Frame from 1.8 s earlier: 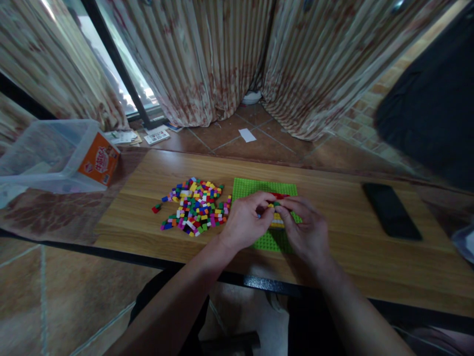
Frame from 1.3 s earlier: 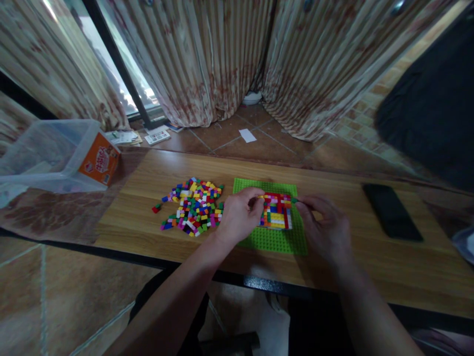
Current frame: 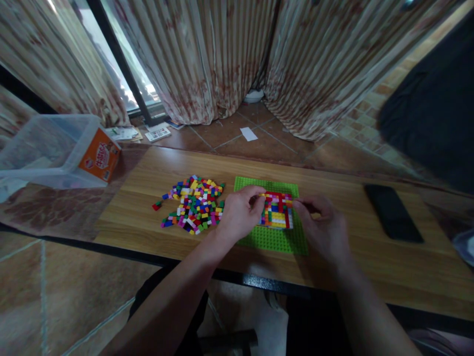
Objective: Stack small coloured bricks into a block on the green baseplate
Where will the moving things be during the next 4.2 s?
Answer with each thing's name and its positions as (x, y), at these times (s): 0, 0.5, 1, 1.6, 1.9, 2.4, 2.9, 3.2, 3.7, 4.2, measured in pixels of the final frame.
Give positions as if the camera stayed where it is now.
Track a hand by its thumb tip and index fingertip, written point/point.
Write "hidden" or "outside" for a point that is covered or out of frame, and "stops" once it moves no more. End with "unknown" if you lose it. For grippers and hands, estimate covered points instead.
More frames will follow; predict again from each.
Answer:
small yellow brick: hidden (264, 195) (271, 200) (296, 205) (290, 210) (290, 208) hidden hidden hidden hidden
left hand: (262, 198)/(267, 196) (262, 197)/(268, 195) (270, 202)/(275, 200) (267, 198)/(271, 196) (262, 196)/(267, 195) (263, 196)/(268, 196) (263, 197)/(268, 199) (264, 198)/(271, 200) (250, 191)/(252, 186) (259, 202)/(261, 196)
right hand: (294, 203)/(293, 206) (283, 201)/(289, 204) (290, 201)/(289, 204) (299, 208)/(297, 208) (292, 212)/(292, 211) (289, 208)/(292, 209) (288, 208)/(288, 210) (287, 207)/(284, 209) (307, 196)/(300, 200) (291, 198)/(282, 196)

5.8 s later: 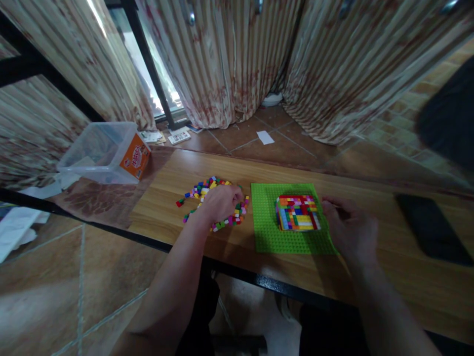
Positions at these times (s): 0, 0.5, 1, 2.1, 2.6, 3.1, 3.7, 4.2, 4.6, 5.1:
left hand: (231, 201)/(240, 204) (244, 205)/(245, 204) (248, 196)/(252, 197) (299, 210)/(298, 212) (279, 196)/(277, 195) (279, 197)/(283, 193) (281, 198)/(282, 198) (291, 205)/(296, 204) (293, 206)/(297, 203) (291, 205)/(293, 200)
right hand: (325, 203)/(320, 201) (325, 205)/(319, 203) (327, 203)/(320, 201) (301, 209)/(296, 208) (312, 208)/(305, 206) (302, 205)/(296, 205) (303, 208)/(295, 207) (306, 207)/(299, 207) (312, 207)/(305, 205) (299, 201)/(302, 200)

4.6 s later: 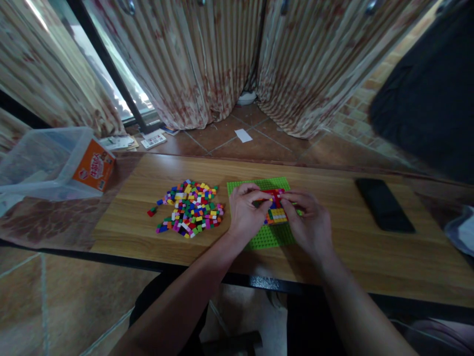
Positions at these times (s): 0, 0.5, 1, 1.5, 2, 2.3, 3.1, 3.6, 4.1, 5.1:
left hand: (269, 201)/(272, 198) (267, 201)/(268, 196) (263, 204)/(268, 196) (228, 194)/(234, 190) (218, 215)/(223, 213) (220, 214)/(226, 215) (260, 200)/(264, 202) (275, 204)/(277, 208) (273, 202)/(272, 204) (268, 202)/(271, 200)
right hand: (284, 200)/(278, 199) (273, 196)/(276, 194) (271, 195)/(276, 194) (289, 190)/(288, 191) (287, 193)/(288, 193) (287, 193)/(288, 194) (287, 191)/(287, 193) (286, 192)/(285, 194) (278, 196)/(279, 192) (276, 198)/(278, 191)

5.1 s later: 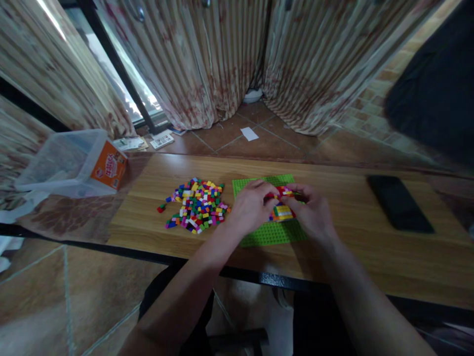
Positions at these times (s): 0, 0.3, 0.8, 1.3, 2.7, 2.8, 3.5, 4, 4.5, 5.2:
left hand: (273, 199)/(276, 197) (228, 207)/(236, 206) (230, 205)/(236, 209) (262, 200)/(268, 203) (274, 200)/(276, 190) (274, 200)/(276, 190) (272, 200)/(279, 189) (275, 201)/(280, 187) (229, 187)/(238, 184) (182, 197)/(192, 192)
right hand: (281, 195)/(283, 188) (289, 189)/(292, 186) (290, 186)/(291, 185) (289, 188)/(289, 188) (284, 191)/(283, 189) (283, 191)/(283, 189) (280, 196)/(280, 189) (281, 196)/(281, 191) (284, 195)/(288, 190) (288, 195)/(291, 192)

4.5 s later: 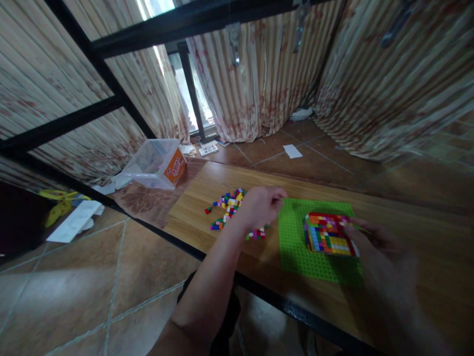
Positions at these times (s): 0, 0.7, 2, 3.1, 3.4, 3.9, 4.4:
small green brick: hidden hidden hidden hidden (335, 232) (371, 229) hidden
small orange brick: hidden hidden hidden (336, 227) (330, 227) (311, 208) (312, 211)
left hand: (278, 203)/(286, 202) (228, 202)/(235, 200) (233, 197)/(239, 191) (341, 234)/(335, 236) (335, 233)/(329, 238) (316, 214)/(307, 219) (316, 217)/(309, 222)
right hand: (343, 225)/(346, 220) (347, 226)/(351, 223) (348, 227)/(347, 225) (340, 234)/(330, 229) (337, 234)/(328, 229) (376, 235)/(365, 233) (359, 237)/(352, 240)

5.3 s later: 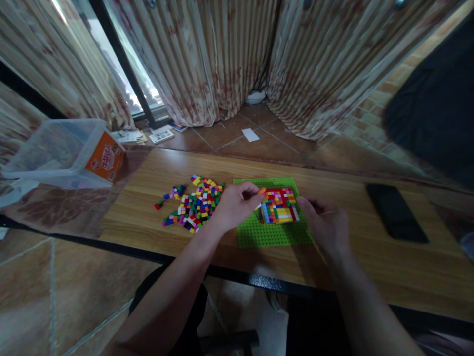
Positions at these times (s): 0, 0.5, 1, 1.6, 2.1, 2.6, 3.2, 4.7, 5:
small orange brick: (262, 191) (264, 193) (269, 198) (274, 204) (300, 198) hidden hidden hidden hidden
small orange brick: hidden hidden hidden hidden (266, 197) (267, 198) (266, 197) (275, 202) (276, 203)
left hand: (264, 196)/(260, 202) (266, 197)/(261, 203) (272, 204)/(269, 209) (272, 207)/(273, 211) (267, 201)/(266, 206) (268, 202)/(267, 206) (267, 202)/(267, 207) (273, 207)/(280, 207) (274, 208)/(278, 210)
right hand: (298, 198)/(296, 204) (287, 195)/(290, 204) (291, 196)/(290, 198) (279, 206)/(272, 204) (302, 200)/(300, 202) (295, 205)/(296, 209) (301, 201)/(298, 207) (278, 208)/(275, 204) (279, 207)/(275, 207)

